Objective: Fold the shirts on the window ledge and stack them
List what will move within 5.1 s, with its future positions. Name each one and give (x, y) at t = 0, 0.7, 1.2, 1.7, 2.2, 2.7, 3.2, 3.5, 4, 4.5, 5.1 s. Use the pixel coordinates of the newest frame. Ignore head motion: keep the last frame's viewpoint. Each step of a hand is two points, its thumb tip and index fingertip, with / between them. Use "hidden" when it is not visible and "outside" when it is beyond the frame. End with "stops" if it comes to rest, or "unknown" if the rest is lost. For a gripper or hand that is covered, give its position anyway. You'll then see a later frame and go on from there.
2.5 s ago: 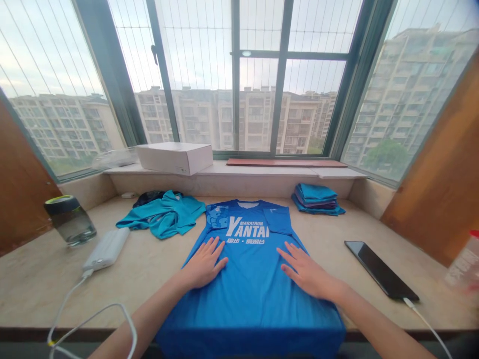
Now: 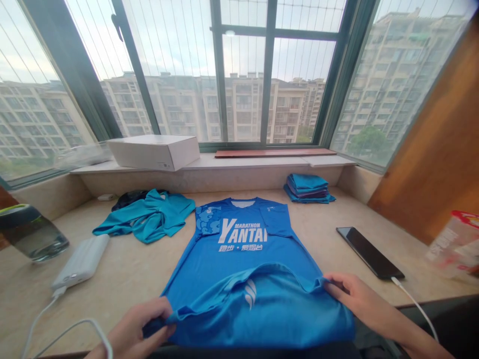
blue Yantai marathon T-shirt: (251, 279) (246, 267) (237, 251) (236, 247) (250, 266) (245, 259) (242, 250) (239, 249) (244, 249) (252, 263) (253, 248)
left hand: (179, 315)/(170, 327) (180, 218)/(178, 225) (198, 271)/(201, 256) (179, 292)/(191, 283) (166, 225)/(171, 219) (205, 243)/(212, 234) (208, 281)/(212, 273) (215, 294)/(218, 289) (215, 313)/(221, 286) (203, 292)/(213, 277) (238, 241)/(244, 232)
right hand: (323, 285)/(313, 287) (294, 205)/(291, 205) (286, 255)/(278, 243) (295, 256)/(288, 257) (306, 203)/(301, 201) (265, 232)/(263, 225) (261, 258)/(252, 252) (262, 309)/(253, 297) (276, 269)/(266, 267) (292, 262)/(285, 263) (260, 243)/(259, 230)

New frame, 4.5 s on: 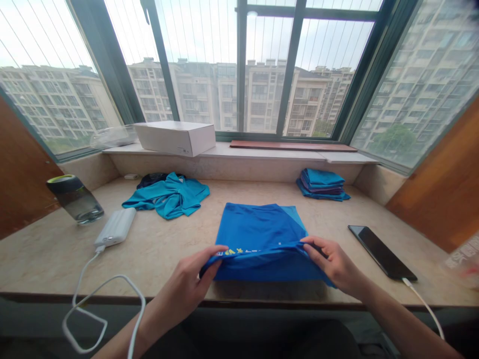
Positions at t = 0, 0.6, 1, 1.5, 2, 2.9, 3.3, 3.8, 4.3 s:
blue Yantai marathon T-shirt: (263, 244) (262, 234) (251, 218) (255, 213) (258, 205) (257, 229) (258, 230) (254, 223) (263, 227)
left hand: (219, 261)/(228, 251) (249, 226)/(255, 218) (245, 215)/(241, 212) (250, 231)/(250, 219) (239, 227)/(249, 217) (240, 210)/(240, 199) (248, 221)/(252, 216) (245, 215)/(244, 219) (251, 229)/(258, 226)
right hand: (302, 247)/(295, 248) (269, 230)/(269, 218) (262, 222)/(257, 217) (260, 253)/(253, 239) (276, 216)/(271, 215) (282, 220)/(274, 207) (276, 221)/(269, 217) (276, 219)/(274, 217) (283, 215)/(280, 207)

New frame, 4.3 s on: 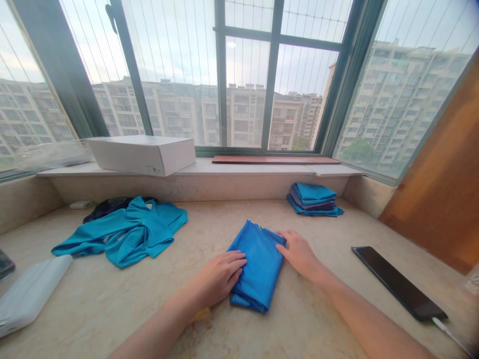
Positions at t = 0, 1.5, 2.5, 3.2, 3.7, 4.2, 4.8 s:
blue Yantai marathon T-shirt: (257, 264) (245, 274) (244, 270) (247, 266) (253, 283) (313, 193) (311, 190)
left hand: (242, 271)/(251, 264) (243, 300)/(259, 273) (238, 247)/(243, 247) (242, 245)/(242, 240) (242, 248)/(251, 250) (230, 241)/(241, 257) (227, 242)/(244, 268)
right hand: (279, 243)/(275, 233) (266, 317)/(250, 291) (266, 256)/(253, 236) (247, 272)/(242, 258) (254, 270)/(246, 254) (318, 188)/(316, 188) (314, 186)/(332, 185)

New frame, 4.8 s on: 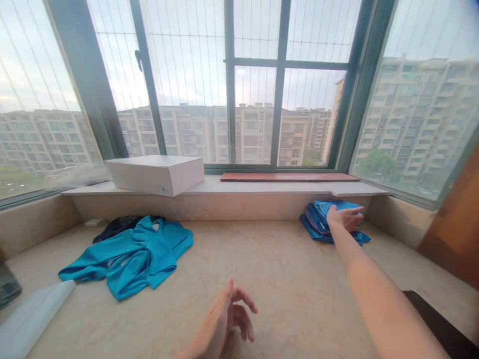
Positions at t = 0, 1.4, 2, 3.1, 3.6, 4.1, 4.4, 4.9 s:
turquoise T-shirt: (138, 255) (194, 281) (278, 260) (191, 256) (242, 304) outside outside (276, 358)
left hand: (233, 278)/(253, 312) outside/(280, 320) (222, 280)/(218, 254) unknown
right hand: (333, 207)/(355, 206) (259, 314)/(254, 288) (355, 240)/(348, 245) (293, 197)/(289, 198) (320, 201)/(317, 203) (284, 321)/(277, 286) (298, 317)/(291, 298) (262, 279)/(259, 256)

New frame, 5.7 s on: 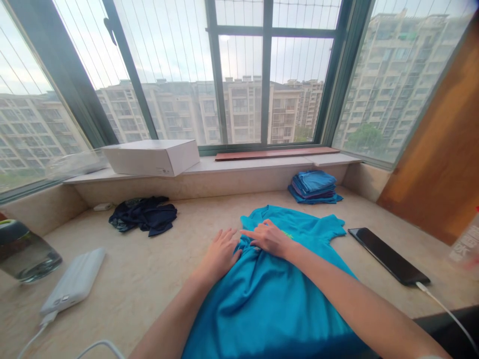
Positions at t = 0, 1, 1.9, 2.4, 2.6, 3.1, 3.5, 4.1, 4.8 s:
turquoise T-shirt: (268, 284) (272, 285) (256, 285) (251, 278) (262, 273) (266, 273) (266, 272) (265, 273) (257, 270)
left hand: (241, 250)/(241, 243) (247, 249)/(249, 242) (217, 238)/(214, 227) (203, 224)/(199, 219) (227, 219)/(222, 212) (240, 221)/(237, 213) stops
right hand: (251, 243)/(243, 234) (264, 236)/(258, 229) (264, 235)/(264, 223) (262, 221)/(260, 213) (299, 212)/(301, 210) (313, 215)/(313, 217) (299, 206)/(294, 204) (275, 242)/(271, 229) (263, 212)/(269, 204)

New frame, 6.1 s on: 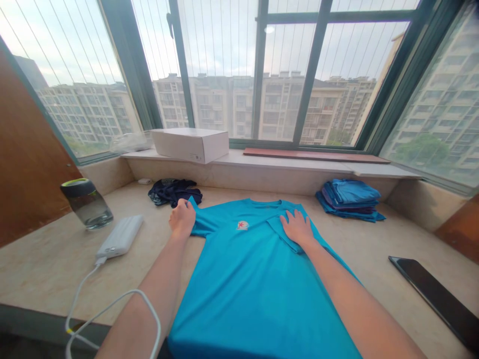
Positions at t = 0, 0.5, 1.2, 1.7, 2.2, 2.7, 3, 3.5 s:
turquoise T-shirt: (254, 273) (254, 274) (263, 272) (265, 268) (264, 272) (268, 280) stops
left hand: (189, 204)/(188, 205) (204, 207)/(199, 199) (253, 227)/(252, 218) (256, 230)/(255, 218) (253, 226)/(251, 215) (249, 223)/(248, 214) (251, 231)/(251, 221) (247, 222)/(249, 220)

